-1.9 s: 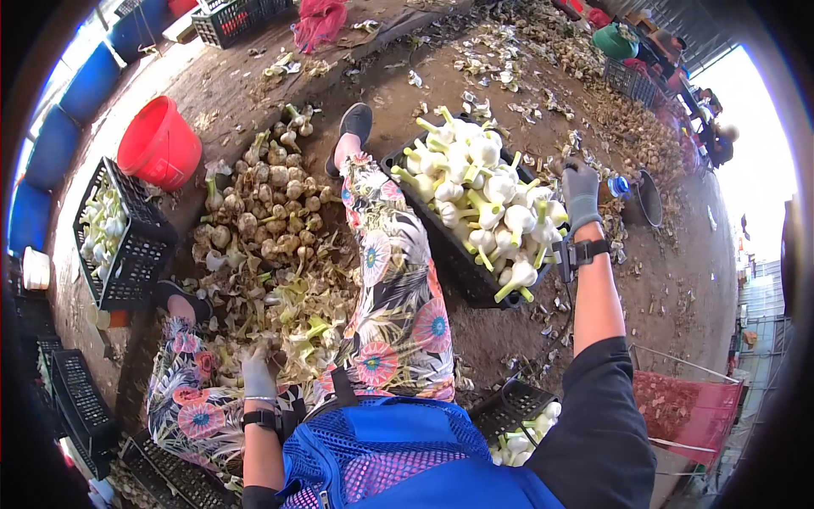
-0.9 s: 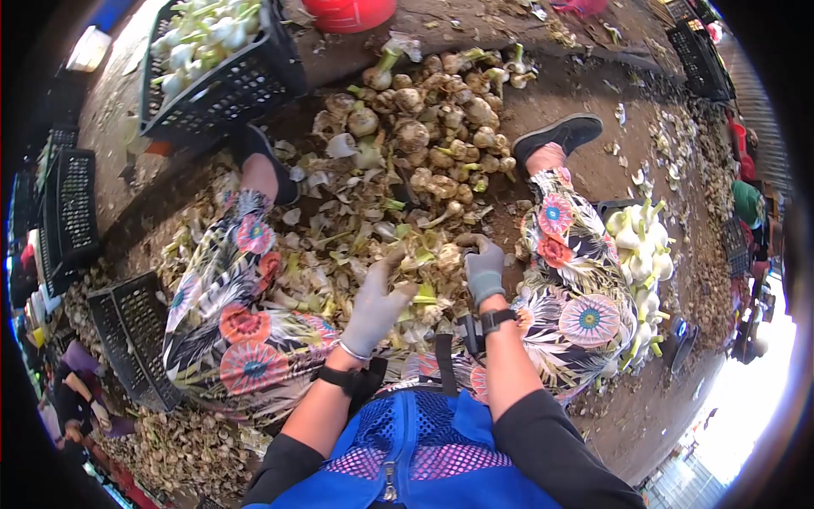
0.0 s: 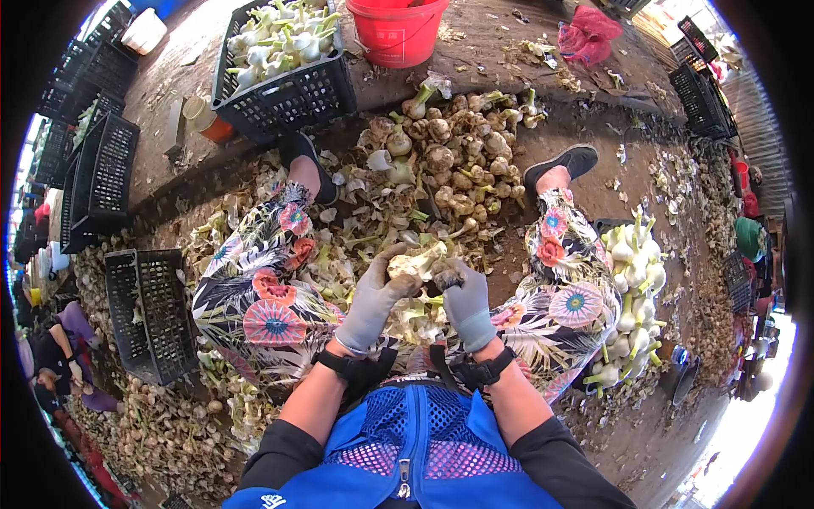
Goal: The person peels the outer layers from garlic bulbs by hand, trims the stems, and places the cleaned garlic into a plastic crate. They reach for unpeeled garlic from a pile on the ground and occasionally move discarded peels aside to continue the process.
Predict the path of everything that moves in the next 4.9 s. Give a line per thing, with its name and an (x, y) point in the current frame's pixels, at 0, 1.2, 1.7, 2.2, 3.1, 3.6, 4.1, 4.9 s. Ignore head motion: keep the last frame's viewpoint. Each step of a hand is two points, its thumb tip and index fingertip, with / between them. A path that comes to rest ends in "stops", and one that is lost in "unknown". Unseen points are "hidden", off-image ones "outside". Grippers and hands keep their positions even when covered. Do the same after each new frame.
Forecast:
large garlic bulb with stem: (411, 266) (424, 326) (429, 292) (448, 280) (484, 280) (673, 318) hidden hidden
left hand: (413, 279)/(406, 251) (417, 298)/(435, 305) (396, 269)/(401, 262) (410, 297)/(390, 260) (436, 313)/(428, 309) (423, 301)/(416, 293) (414, 291)/(407, 288) (419, 268)/(413, 260)
right hand: (444, 277)/(439, 263) (430, 295)/(427, 273) (457, 279)/(443, 269) (482, 260)/(469, 264) (509, 258)/(504, 253) (686, 326)/(691, 319) (657, 308)/(656, 308) (521, 260)/(529, 269)

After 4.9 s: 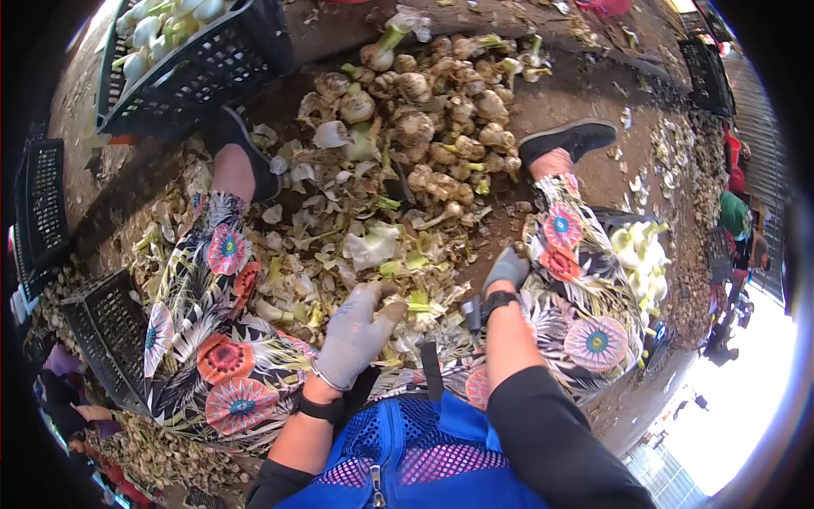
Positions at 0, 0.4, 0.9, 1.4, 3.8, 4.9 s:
garlic bulb with stem: hidden hidden (387, 320) (388, 365) (434, 317) (396, 337)
left hand: (397, 308)/(387, 290) (396, 303)/(383, 281) (402, 357)/(377, 303) (385, 397)/(374, 340) (398, 392)/(393, 381) (358, 342)/(361, 325)
right hand: (511, 245)/(519, 253) (475, 239)/(475, 231) (428, 318)/(419, 295) (420, 371)/(395, 345) (450, 320)/(445, 299) (425, 328)/(418, 315)

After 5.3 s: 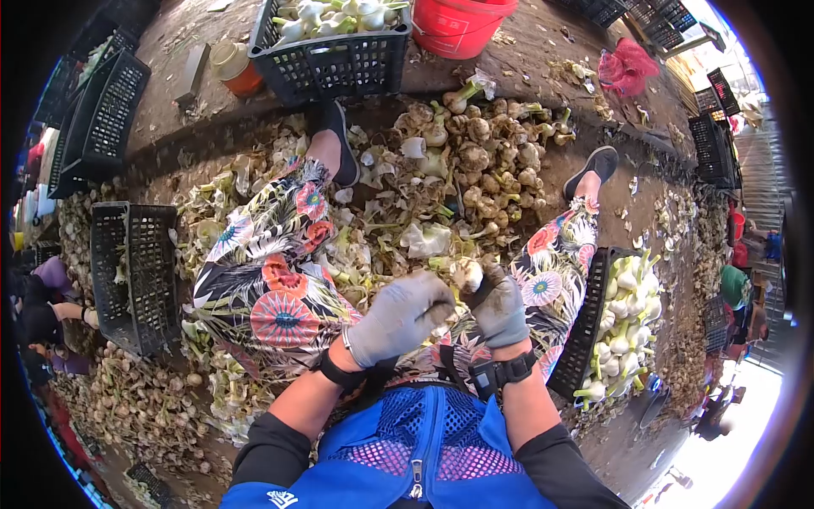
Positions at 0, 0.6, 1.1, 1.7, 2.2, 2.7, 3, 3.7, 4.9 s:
garlic bulb with stem: (468, 275) (433, 267) (452, 274) (456, 280) (462, 279) (469, 260) (470, 260) (445, 192) hidden
small garlic bulb with stem: (488, 229) (488, 229) (488, 229) (488, 229) (488, 229) (488, 229) (488, 229) hidden (472, 235)
left hand: (445, 301)/(441, 296) (423, 277)/(426, 286) (436, 275)/(436, 265) (436, 278)/(438, 268) (441, 280)/(446, 271) (452, 290)/(432, 285) (417, 261)/(411, 256) (399, 248)/(404, 236) (446, 272)/(436, 252)
right hand: (487, 264)/(471, 259) (451, 275)/(455, 261) (470, 264)/(461, 257) (473, 263)/(465, 258) (486, 259)/(467, 259) (494, 247)/(480, 253) (496, 252)/(480, 246) (467, 188)/(462, 178) (485, 267)/(478, 251)

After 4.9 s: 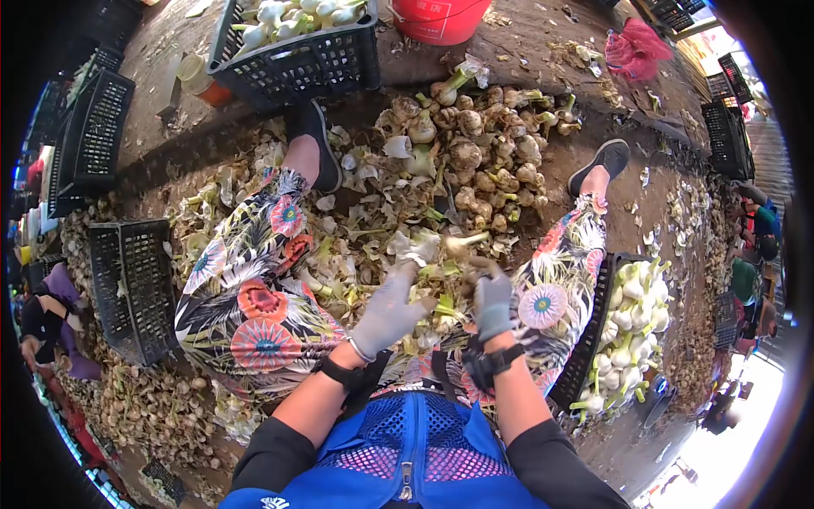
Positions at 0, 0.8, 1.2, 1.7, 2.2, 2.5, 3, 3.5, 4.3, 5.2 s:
small garlic bulb with stem: (459, 246) (411, 254) (378, 259) (411, 282) (416, 301) (425, 344) (463, 290) (439, 296) (453, 293) (378, 164)
left hand: (426, 292)/(417, 268) (359, 248)/(356, 239) (386, 265)/(382, 256) (411, 306)/(411, 276) (389, 296)/(414, 302) (417, 315)/(440, 342) (422, 334)/(422, 326) (418, 311)/(429, 293) (442, 322)/(430, 302) (403, 186)/(395, 161)
right hand: (475, 277)/(468, 260) (383, 232)/(372, 214) (409, 276)/(403, 245) (448, 299)/(438, 281) (440, 319)/(424, 291) (437, 322)/(426, 295) (489, 296)/(478, 287) (454, 320)/(456, 301) (482, 294)/(469, 290) (474, 218)/(473, 210)

